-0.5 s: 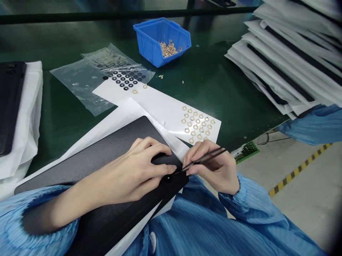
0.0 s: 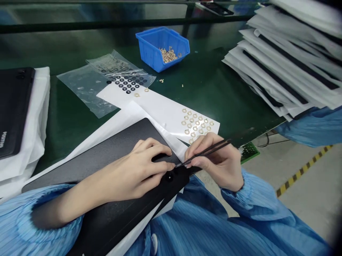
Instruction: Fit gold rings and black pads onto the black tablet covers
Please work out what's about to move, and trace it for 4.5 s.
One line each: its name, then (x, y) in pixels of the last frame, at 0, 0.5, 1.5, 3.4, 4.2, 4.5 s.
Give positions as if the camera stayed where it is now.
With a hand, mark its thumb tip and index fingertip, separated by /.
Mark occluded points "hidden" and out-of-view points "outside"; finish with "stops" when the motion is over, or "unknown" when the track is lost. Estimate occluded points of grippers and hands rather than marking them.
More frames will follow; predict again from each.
black tweezers: (206, 152) (108, 65) (150, 116) (217, 91) (207, 101) (207, 102)
black tablet cover on white sleeve: (113, 182) (124, 185) (126, 174) (134, 180) stops
left hand: (162, 171)/(176, 171) (162, 174)/(174, 172) (115, 118)/(113, 131) (76, 83)/(76, 74) (177, 139)/(185, 131) (177, 138)/(185, 132)
right hand: (188, 161)/(196, 159) (95, 86)/(105, 84) (147, 127)/(164, 131) (200, 85)/(201, 102) (195, 99)/(200, 104) (194, 100)/(198, 107)

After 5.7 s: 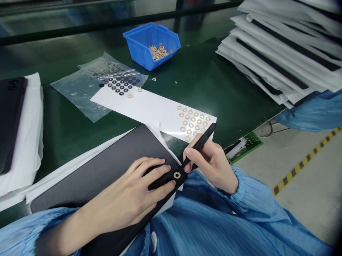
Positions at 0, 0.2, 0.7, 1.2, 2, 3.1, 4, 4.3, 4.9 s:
black tweezers: (199, 145) (199, 145) (200, 145) (200, 145) (201, 144) (198, 145) (210, 147) stops
left hand: (159, 193)/(176, 185) (159, 191)/(176, 184) (159, 191)/(176, 184) (160, 188)/(173, 179) (159, 189)/(173, 180) (159, 189)/(173, 181) (163, 187)/(180, 173) (167, 193)/(179, 175) (167, 193)/(179, 174)
right hand: (184, 149)/(188, 154) (183, 150)/(188, 155) (184, 149)/(189, 156) (187, 146)/(190, 152) (189, 147)/(193, 154) (183, 150)/(188, 155) (196, 152)/(195, 153) (197, 153)/(196, 152) (196, 157)/(195, 154)

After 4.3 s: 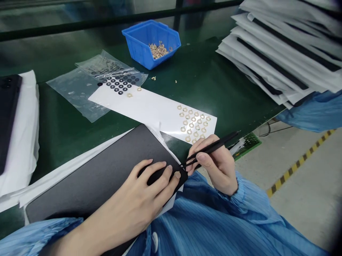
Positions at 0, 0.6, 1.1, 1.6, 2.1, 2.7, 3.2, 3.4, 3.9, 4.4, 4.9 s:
black tweezers: (211, 149) (210, 149) (212, 152) (242, 105) outside (98, 71) (101, 68) (101, 69) (96, 71) (100, 57) (183, 156)
black tablet cover on white sleeve: (113, 187) (114, 185) (114, 184) (112, 193) (109, 194) (113, 194) (113, 194) (113, 194) (113, 194) (113, 194) (110, 212)
clear film with black pads: (112, 70) (112, 70) (112, 70) (112, 70) (112, 70) (112, 70) (90, 68) (93, 68) (95, 65) (89, 68) (109, 72)
gold ring: hidden (177, 174) (179, 174) (189, 149) hidden hidden hidden hidden hidden hidden hidden
right hand: (198, 154)/(197, 153) (197, 158)/(195, 155) (195, 159)/(196, 161) (212, 110)/(211, 116) outside (91, 77)/(97, 76) (96, 80)/(101, 80) (96, 81)/(101, 81) (92, 80)/(96, 77) (92, 70)/(100, 76) (177, 171)/(176, 174)

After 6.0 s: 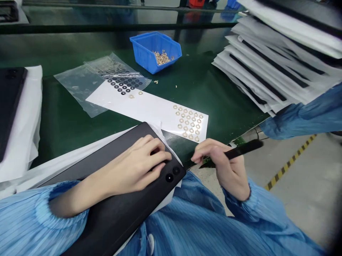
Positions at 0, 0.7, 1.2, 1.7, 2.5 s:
black tweezers: (227, 154) (215, 169) (218, 174) (216, 171) (238, 153)
left hand: (162, 162)/(170, 161) (161, 169)/(178, 169) (161, 169)/(177, 169) (161, 169)/(177, 169) (162, 166)/(176, 167)
right hand: (206, 147)/(193, 165) (187, 173)/(191, 170) (186, 177)/(190, 172) (188, 174)/(192, 170) (205, 150)/(207, 150)

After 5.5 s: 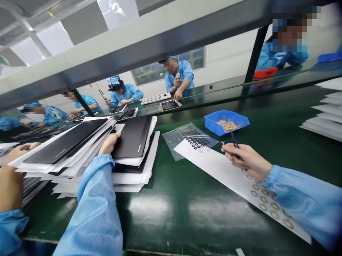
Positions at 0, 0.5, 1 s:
right hand: (222, 145)/(225, 153) (220, 147)/(226, 152) outside

